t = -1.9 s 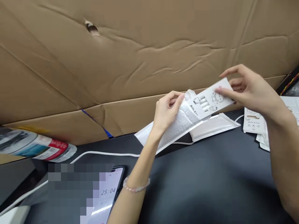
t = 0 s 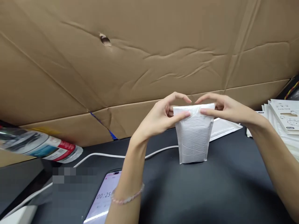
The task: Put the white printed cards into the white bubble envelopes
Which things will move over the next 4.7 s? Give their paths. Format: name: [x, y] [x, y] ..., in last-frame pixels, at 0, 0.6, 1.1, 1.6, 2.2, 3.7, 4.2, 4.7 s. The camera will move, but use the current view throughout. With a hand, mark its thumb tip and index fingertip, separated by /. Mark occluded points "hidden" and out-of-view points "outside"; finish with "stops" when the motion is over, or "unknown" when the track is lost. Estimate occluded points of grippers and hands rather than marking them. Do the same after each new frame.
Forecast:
white bubble envelope: [194, 134] [181, 125] [172, 134] [174, 125] [178, 132] stops
white bubble envelope: [224, 128] [224, 128] [214, 131] [214, 127] [216, 114] [196, 120] [192, 118] [196, 108]
left hand: [194, 115]/[192, 105] [189, 110]/[189, 104] [178, 129]/[176, 122] [181, 124]/[184, 118] [206, 130]/[204, 127] [189, 122]/[188, 120] [187, 116]/[184, 115] [183, 107]/[179, 103]
right hand: [201, 115]/[198, 113] [200, 97]/[198, 104] [221, 120]/[226, 121] [228, 107]/[230, 109] [225, 89]/[225, 79] [217, 115]/[218, 117] [213, 114]/[214, 116] unknown

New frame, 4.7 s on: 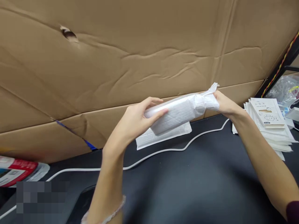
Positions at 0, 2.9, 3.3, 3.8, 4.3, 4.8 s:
white bubble envelope: [164, 136] [164, 136] [162, 135] [164, 138] [163, 137] [168, 120]
white bubble envelope: [182, 111] [186, 149] [187, 160] stops
white printed card pack: hidden [218, 110] [191, 154] stops
left hand: [168, 110]/[165, 106] [183, 142]/[179, 141] [173, 138]/[171, 123] [176, 144]/[171, 130] [181, 140]/[178, 127] [149, 112]/[149, 111]

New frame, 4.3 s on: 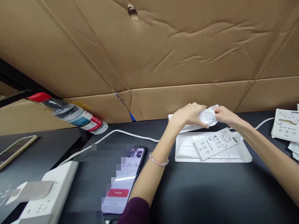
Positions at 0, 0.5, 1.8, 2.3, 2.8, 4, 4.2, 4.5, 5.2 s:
white bubble envelope: [195, 119] [207, 102] [176, 107] [190, 119] [176, 125] stops
white bubble envelope: [213, 147] [213, 147] [213, 147] [213, 147] [213, 147] [203, 133] [204, 134] [205, 132] [210, 138]
white printed card pack: hidden hidden [244, 91] [230, 105] [248, 89] [258, 90] [251, 88] [251, 89] [239, 98]
white printed card pack: [215, 144] [215, 144] [215, 144] [215, 144] [219, 139] [181, 121] stops
left hand: [209, 127]/[206, 115] [185, 94]/[182, 93] [152, 97]/[156, 84] [171, 108]/[166, 111] [216, 151]/[213, 137] [228, 125]/[220, 104] [228, 121]/[218, 101] [229, 118]/[216, 99] [225, 99]/[223, 111]
right hand: [210, 119]/[212, 120] [220, 103]/[222, 103] [263, 78]/[254, 74] [242, 91]/[240, 91] [271, 76]/[267, 75] [283, 65]/[272, 66] [275, 65]/[266, 65] [272, 69]/[261, 69] [245, 81]/[248, 78]

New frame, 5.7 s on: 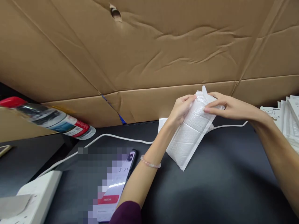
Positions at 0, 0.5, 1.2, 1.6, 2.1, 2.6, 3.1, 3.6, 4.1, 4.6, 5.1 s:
white bubble envelope: [163, 125] [163, 125] [163, 125] [163, 125] [163, 125] [175, 126] [175, 133] [172, 132] [180, 124] [187, 134] [187, 132]
white bubble envelope: [192, 129] [201, 127] [208, 160] [205, 166] stops
white printed card pack: [170, 122] [170, 122] [185, 122] [187, 121] [206, 105] [223, 98] [217, 98] [222, 93] [219, 86] [220, 92] [216, 96]
left hand: [197, 96]/[201, 100] [199, 103]/[199, 92] [200, 117]/[197, 112] [188, 129]/[187, 118] [200, 121]/[198, 108] [199, 128]/[196, 115] [196, 119]/[194, 111] [194, 133]/[196, 108] [196, 115]/[194, 94] [197, 96]/[199, 106] [199, 96]/[199, 103]
right hand: [204, 111]/[204, 116] [206, 104]/[201, 95] [216, 130]/[223, 126] [205, 119]/[213, 123] [213, 97]/[213, 98] [228, 88]/[229, 90] [223, 87]/[223, 90] [228, 82]/[229, 85] [232, 76]/[231, 80] [229, 80]/[224, 82] [220, 88]/[222, 79]

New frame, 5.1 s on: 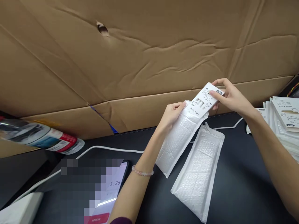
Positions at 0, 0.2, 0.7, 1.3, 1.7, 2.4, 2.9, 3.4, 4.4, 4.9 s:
white bubble envelope: [180, 138] [181, 136] [184, 128] [183, 130] [185, 131] [179, 124] [181, 127] [183, 130] stops
white bubble envelope: [199, 172] [199, 172] [199, 172] [199, 172] [199, 172] [199, 172] [200, 165] [204, 114] [184, 101] [185, 101]
white printed card pack: [206, 101] [197, 105] hidden hidden hidden hidden hidden hidden hidden hidden
left hand: [190, 102]/[191, 108] [189, 100]/[190, 107] [189, 101]/[190, 100] [188, 103]/[188, 106] [189, 102]/[189, 106] [185, 125]/[180, 117] [185, 127]/[185, 117] [193, 132]/[192, 126] [165, 92]/[160, 91] [155, 83]/[159, 99]
right hand: [209, 94]/[210, 85] [198, 103]/[198, 99] [192, 111]/[190, 105] [194, 110]/[189, 112] [194, 102]/[190, 110] [201, 106]/[206, 117] [207, 125]/[211, 123] [217, 88]/[221, 80] [207, 99]/[220, 106] [209, 97]/[203, 108]

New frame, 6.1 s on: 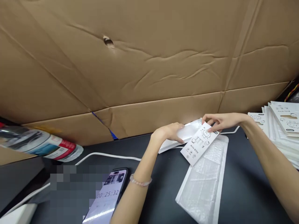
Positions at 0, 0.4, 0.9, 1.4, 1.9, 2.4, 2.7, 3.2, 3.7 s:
white bubble envelope: [181, 135] [182, 133] [181, 132] [182, 127] [184, 122] [182, 119] [178, 118] [189, 113] [180, 120]
white printed card pack: [199, 143] [201, 147] [214, 138] [214, 142] stops
left hand: [184, 143]/[185, 127] [190, 144]/[188, 126] [184, 142]/[185, 126] [187, 134]/[185, 117] [187, 131]/[186, 114] [185, 128]/[190, 110] [182, 126]/[192, 107] [185, 126]/[189, 104] [174, 135]/[172, 119]
right hand: [208, 132]/[203, 127] [207, 138]/[204, 136] [220, 129]/[217, 129] [201, 114]/[201, 114] [201, 116]/[197, 110] [201, 120]/[201, 122] [201, 120]/[201, 121] [205, 116]/[200, 113] [227, 92]/[225, 95]

